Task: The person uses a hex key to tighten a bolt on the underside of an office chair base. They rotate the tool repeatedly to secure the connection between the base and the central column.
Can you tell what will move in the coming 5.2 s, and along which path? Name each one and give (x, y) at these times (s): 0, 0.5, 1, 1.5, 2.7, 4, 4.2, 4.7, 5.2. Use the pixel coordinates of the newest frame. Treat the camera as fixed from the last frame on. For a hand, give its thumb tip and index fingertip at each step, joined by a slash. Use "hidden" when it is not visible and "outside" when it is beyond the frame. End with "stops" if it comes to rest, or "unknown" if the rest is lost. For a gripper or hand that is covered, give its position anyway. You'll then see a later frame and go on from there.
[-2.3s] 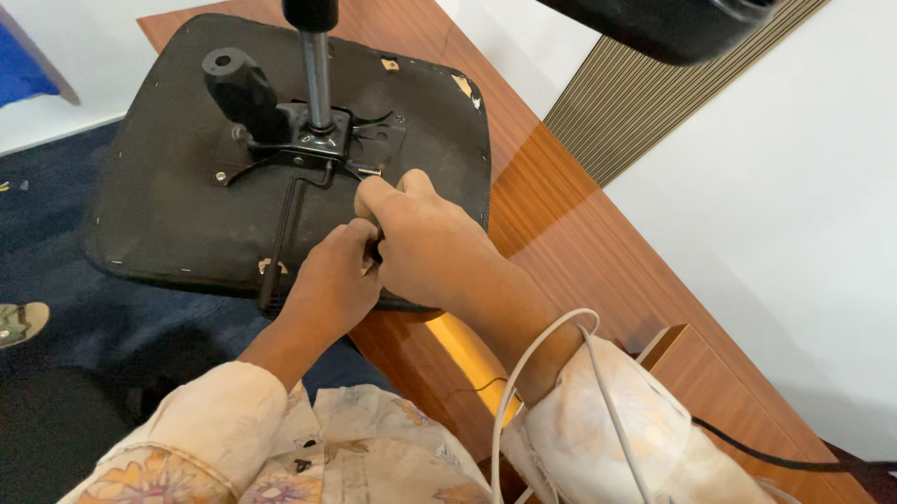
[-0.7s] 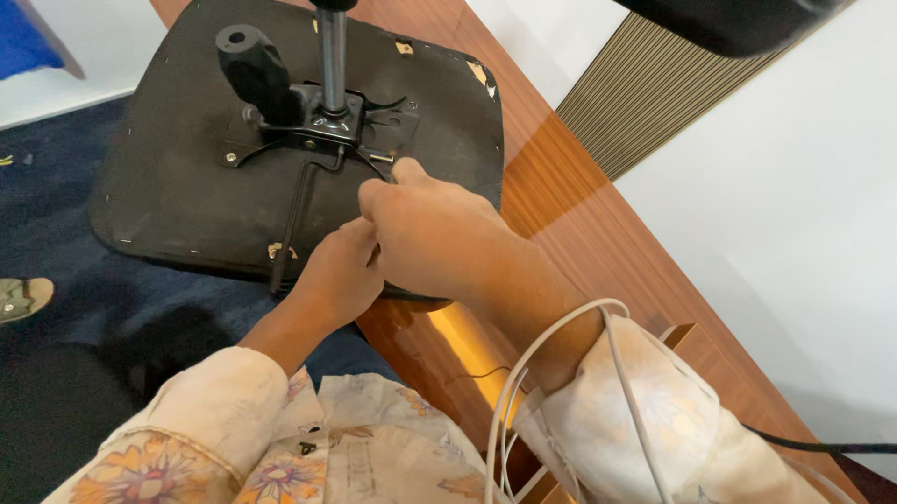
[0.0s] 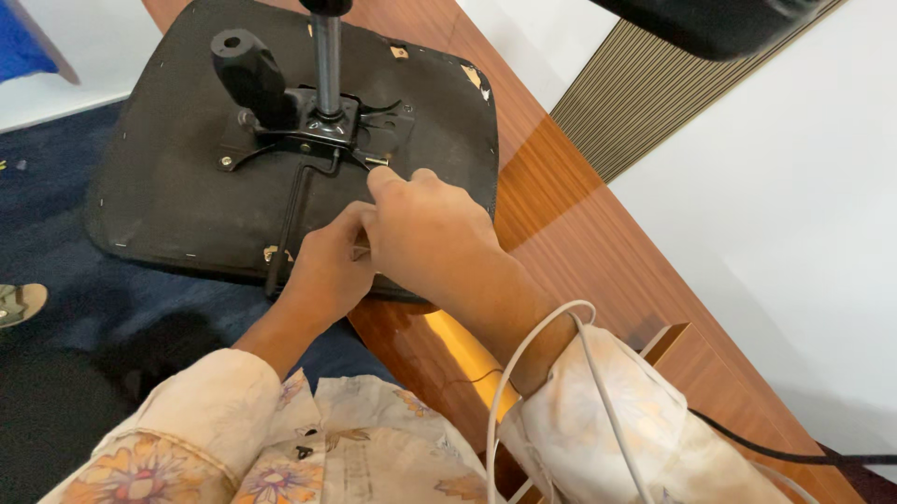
right hand: (366, 217)/(390, 198) (383, 236)/(396, 199) (382, 244)/(403, 214) (373, 242)/(405, 214) (363, 224)/(386, 197) (384, 243)/(393, 223) (376, 206)/(402, 200) (388, 240)/(404, 204) (384, 246)/(392, 207)

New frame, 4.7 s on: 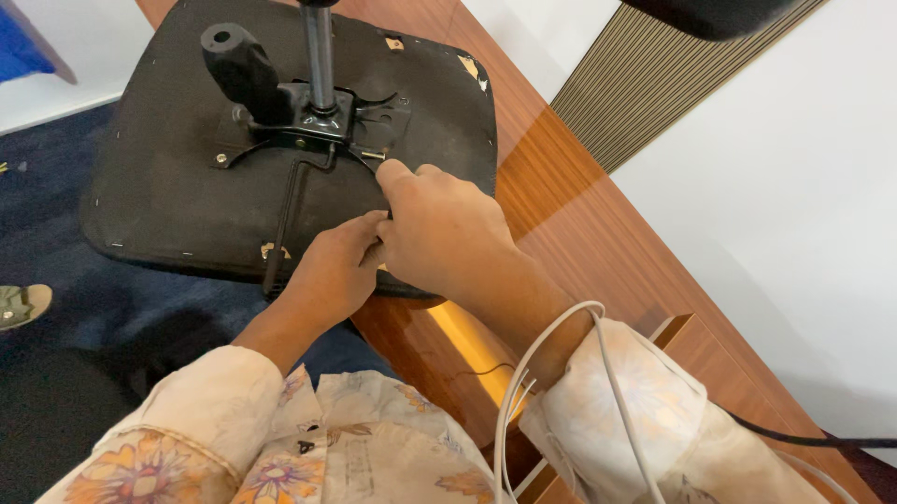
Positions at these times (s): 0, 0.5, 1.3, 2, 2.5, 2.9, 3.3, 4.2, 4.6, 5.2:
left hand: (389, 243)/(394, 224) (388, 244)/(391, 218) (375, 250)/(382, 244) (384, 245)/(382, 239) (377, 247)/(392, 231) (380, 246)/(379, 235) (387, 256)/(384, 248) (379, 252)/(391, 228) (379, 249)/(376, 241) (375, 246)/(375, 231)
right hand: (383, 232)/(399, 195) (380, 238)/(387, 198) (377, 227)/(400, 199) (363, 216)/(390, 197) (375, 243)/(391, 215) (367, 227)/(399, 210) (384, 260)/(382, 231) (390, 259)/(393, 230) (363, 221)/(391, 219) (357, 218)/(380, 202)

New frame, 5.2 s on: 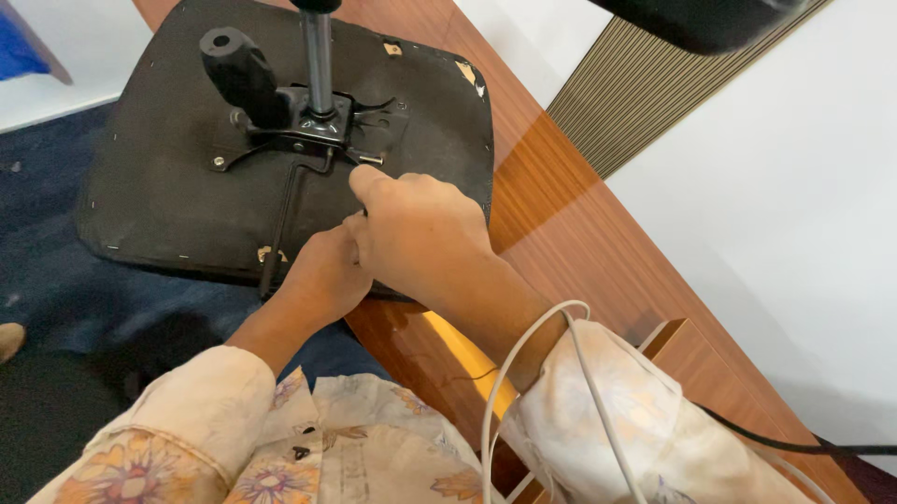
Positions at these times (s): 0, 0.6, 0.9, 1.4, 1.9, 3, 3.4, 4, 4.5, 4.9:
black-handled screwdriver: hidden (374, 210) (373, 206) (372, 201) (371, 195) (371, 202) (365, 199) (357, 196) (369, 205) (357, 198)
left hand: (373, 252)/(372, 237) (376, 240)/(387, 229) (384, 250)/(378, 234) (379, 248)/(376, 218) (374, 245)/(376, 234) (370, 253)/(374, 228) (380, 248)/(373, 237) (378, 251)/(368, 229) (385, 244)/(371, 230) (368, 252)/(367, 238)
right hand: (354, 225)/(376, 209) (368, 232)/(374, 182) (362, 223)/(363, 207) (356, 234)/(335, 210) (351, 202)/(374, 180) (365, 220)/(363, 179) (348, 226)/(347, 182) (359, 224)/(348, 178) (357, 222)/(336, 174) (348, 219)/(344, 179)

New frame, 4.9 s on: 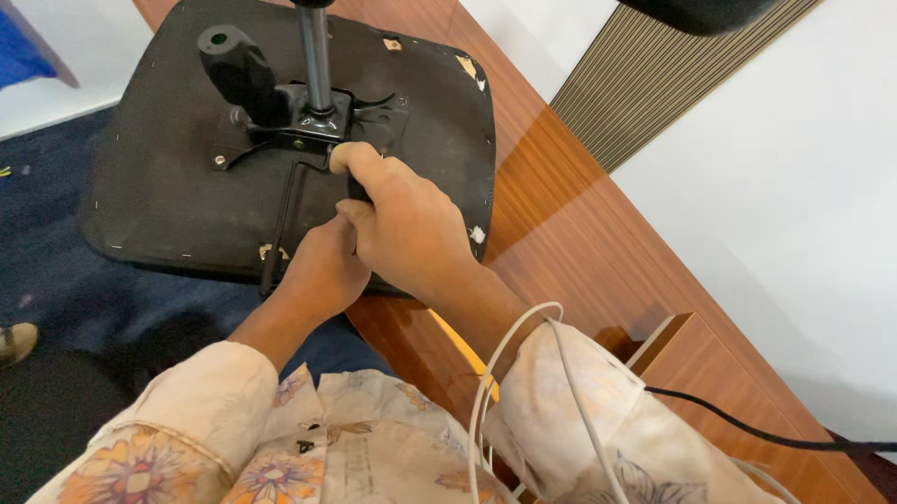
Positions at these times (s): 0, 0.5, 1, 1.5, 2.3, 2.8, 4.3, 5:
black-handled screwdriver: (356, 190) (377, 188) (368, 192) stops
left hand: (367, 246)/(367, 232) (378, 240)/(370, 229) (375, 238)/(377, 211) (370, 235)/(370, 212) (373, 243)/(372, 231) (377, 241)/(375, 239) (381, 239)/(372, 222) (371, 241)/(369, 224)
right hand: (346, 211)/(341, 171) (351, 201)/(364, 165) (372, 207)/(369, 190) (353, 204)/(370, 176) (345, 202)/(353, 163) (345, 211)/(359, 170) (362, 210)/(346, 168) (357, 212)/(341, 176)

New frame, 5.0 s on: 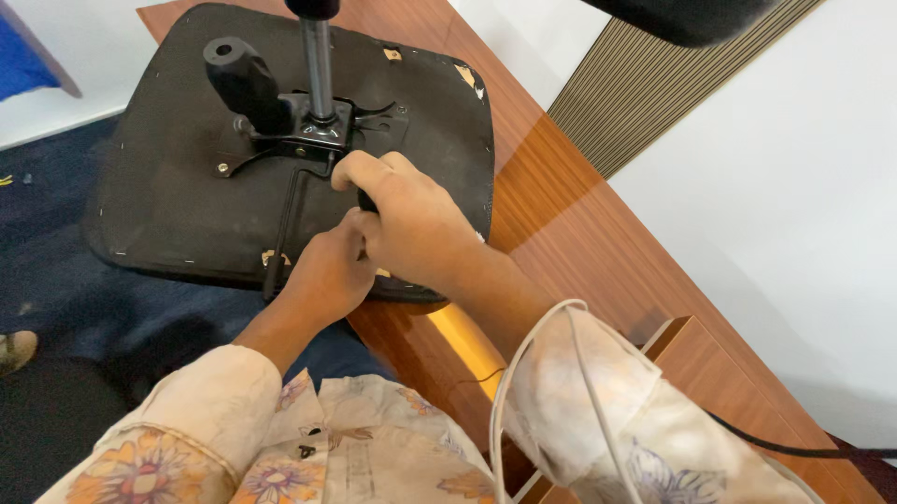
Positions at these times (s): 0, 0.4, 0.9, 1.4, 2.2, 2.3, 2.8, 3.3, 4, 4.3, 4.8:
black-handled screwdriver: (367, 202) (368, 198) (414, 216) (372, 248) (385, 206) (383, 208) (376, 207) (376, 198) (377, 208) (379, 203) (377, 200)
left hand: (371, 249)/(369, 232) (381, 253)/(374, 239) (397, 254)/(384, 230) (380, 253)/(373, 243) (381, 249)/(378, 238) (382, 245)/(380, 226) (371, 248)/(371, 240) (378, 246)/(376, 231) (371, 245)/(377, 228) (380, 245)/(376, 233) (380, 248)/(378, 237)
right hand: (358, 221)/(342, 186) (354, 211)/(367, 181) (406, 222)/(414, 193) (370, 225)/(366, 218) (365, 213)/(379, 189) (371, 224)/(362, 180) (360, 218)/(356, 179) (354, 200)/(379, 188) (369, 232)/(361, 178) (362, 211)/(378, 180) (353, 207)/(373, 172)

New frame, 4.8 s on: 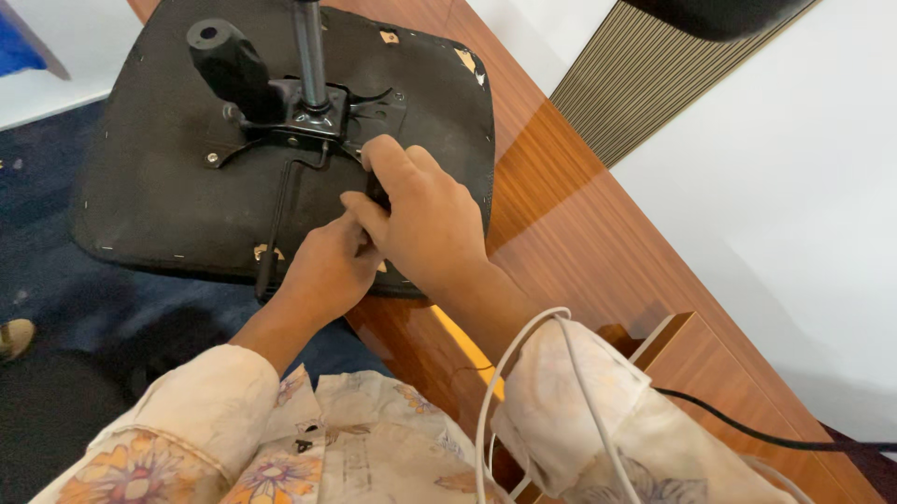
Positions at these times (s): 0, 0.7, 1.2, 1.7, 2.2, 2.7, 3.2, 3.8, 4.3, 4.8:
black-handled screwdriver: (377, 192) (376, 195) (370, 190) (372, 192) (371, 188) (348, 192) (368, 199) (363, 198) (357, 198) (350, 204)
right hand: (352, 200)/(372, 164) (354, 197)/(373, 179) (359, 213)/(357, 177) (355, 213)/(347, 171) (356, 212)/(354, 153) (326, 203)/(344, 170) (345, 212)/(369, 167) (353, 207)/(344, 175) (354, 216)/(331, 162) (341, 219)/(337, 176)

